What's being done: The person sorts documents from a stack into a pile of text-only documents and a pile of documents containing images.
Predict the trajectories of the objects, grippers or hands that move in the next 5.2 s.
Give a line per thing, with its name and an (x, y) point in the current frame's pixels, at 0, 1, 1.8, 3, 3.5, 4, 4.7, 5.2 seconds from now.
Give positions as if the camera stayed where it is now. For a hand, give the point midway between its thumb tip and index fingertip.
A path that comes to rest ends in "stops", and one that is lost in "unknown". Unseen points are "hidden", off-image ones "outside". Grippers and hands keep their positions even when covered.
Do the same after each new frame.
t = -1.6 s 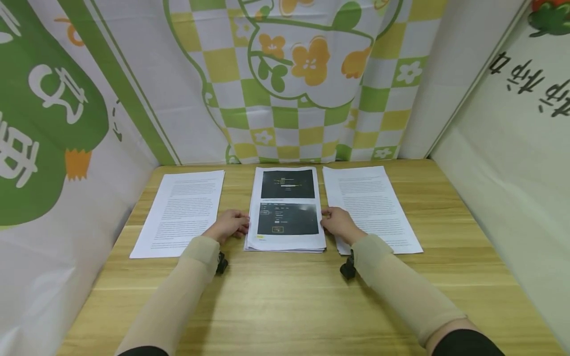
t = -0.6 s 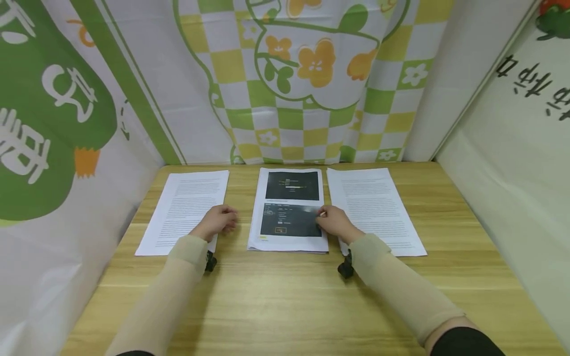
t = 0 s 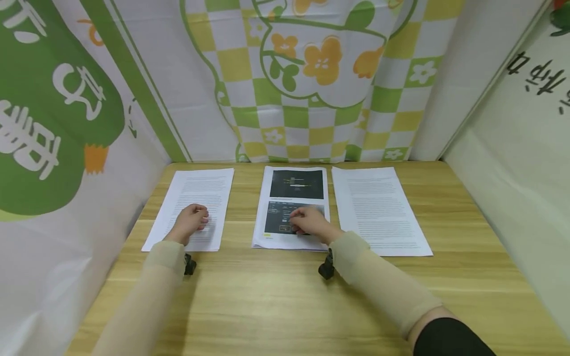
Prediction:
printed text-only sheet: (192, 206) (192, 206) (192, 206) (194, 209) (203, 209) (197, 213) (201, 207) (200, 216)
left hand: (213, 209) (169, 217) (160, 223) (160, 226) (169, 226) (171, 227) (172, 227) (175, 231)
right hand: (294, 218) (247, 224) (233, 228) (232, 224) (237, 222) (241, 219) stops

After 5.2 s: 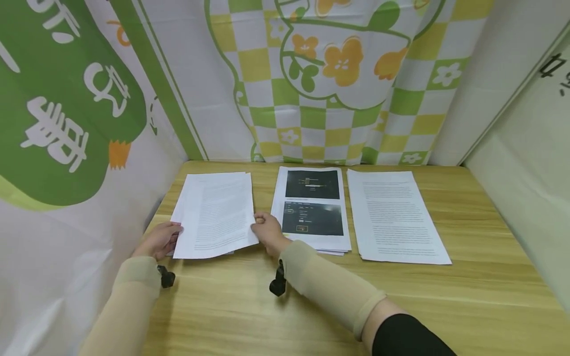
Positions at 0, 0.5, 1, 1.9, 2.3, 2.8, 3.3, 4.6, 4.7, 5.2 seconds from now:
printed text-only sheet: (216, 214) (222, 217) (228, 210) (248, 206) (251, 207) (266, 205) (280, 199) (321, 192) (327, 192) (351, 198)
left hand: (190, 227) (195, 227) (200, 220) (219, 217) (223, 216) (235, 215) (248, 216) (289, 212) (294, 213) (316, 218)
right hand: (257, 221) (263, 224) (272, 219) (292, 216) (295, 212) (307, 212) (322, 209) (360, 204) (366, 204) (389, 211)

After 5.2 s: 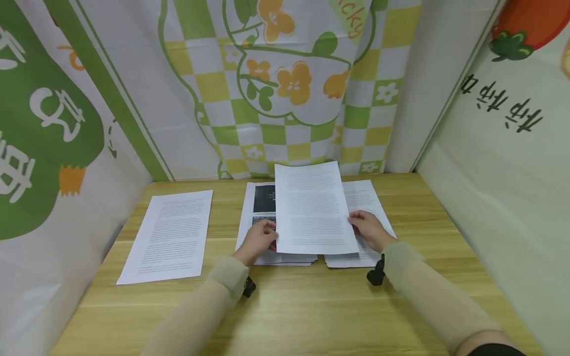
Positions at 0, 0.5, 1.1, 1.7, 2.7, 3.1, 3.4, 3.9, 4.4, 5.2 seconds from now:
printed text-only sheet: (313, 208) (338, 213) (352, 216) (357, 222) stops
left hand: (281, 229) (310, 230) (327, 233) (331, 242) (329, 243) (295, 226) (252, 216) (192, 220) (159, 227) (135, 241)
right hand: (351, 217) (374, 220) (389, 223) (397, 228) (401, 224) (379, 210) (349, 206) (305, 206) (263, 217) (222, 240)

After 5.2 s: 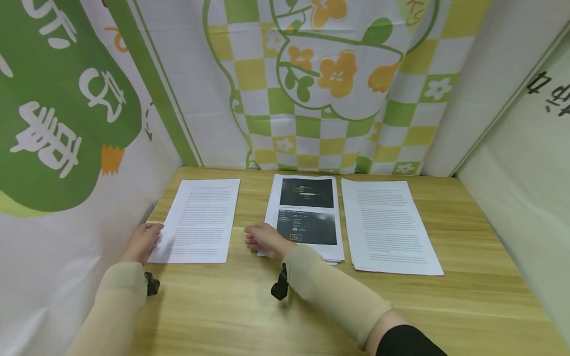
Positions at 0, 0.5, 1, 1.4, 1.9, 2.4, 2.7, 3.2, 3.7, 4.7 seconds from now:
printed text-only sheet: (198, 220) (200, 218) (204, 216) (205, 216) (206, 215) (209, 219) (209, 219) (207, 218) (211, 213) (221, 209)
left hand: (166, 225) (168, 226) (173, 225) (180, 224) (184, 226) (185, 227) (186, 228) (185, 229) (191, 230) (201, 226)
right hand: (250, 231) (243, 233) (240, 232) (234, 234) (233, 228) (242, 229) (238, 231) (224, 247) stops

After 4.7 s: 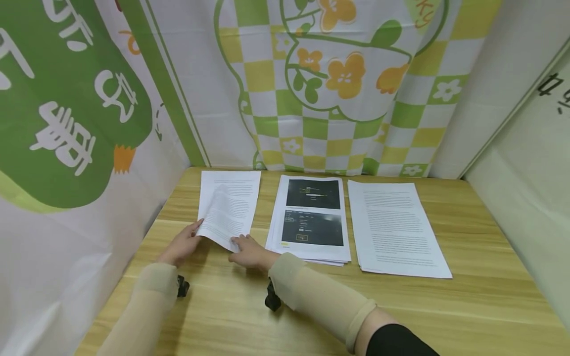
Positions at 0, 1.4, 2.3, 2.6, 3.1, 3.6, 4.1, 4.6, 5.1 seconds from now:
printed text-only sheet: (229, 209) (232, 211) (230, 221) (233, 219) (247, 213) (268, 207) (289, 206) (317, 216) (346, 215)
left hand: (208, 226) (197, 229) (200, 240) (202, 240) (217, 232) (236, 224) (257, 221) (283, 225) (310, 225)
right hand: (235, 247) (272, 218) (270, 229) (275, 226) (289, 223) (309, 219) (333, 222) (360, 233) (389, 235)

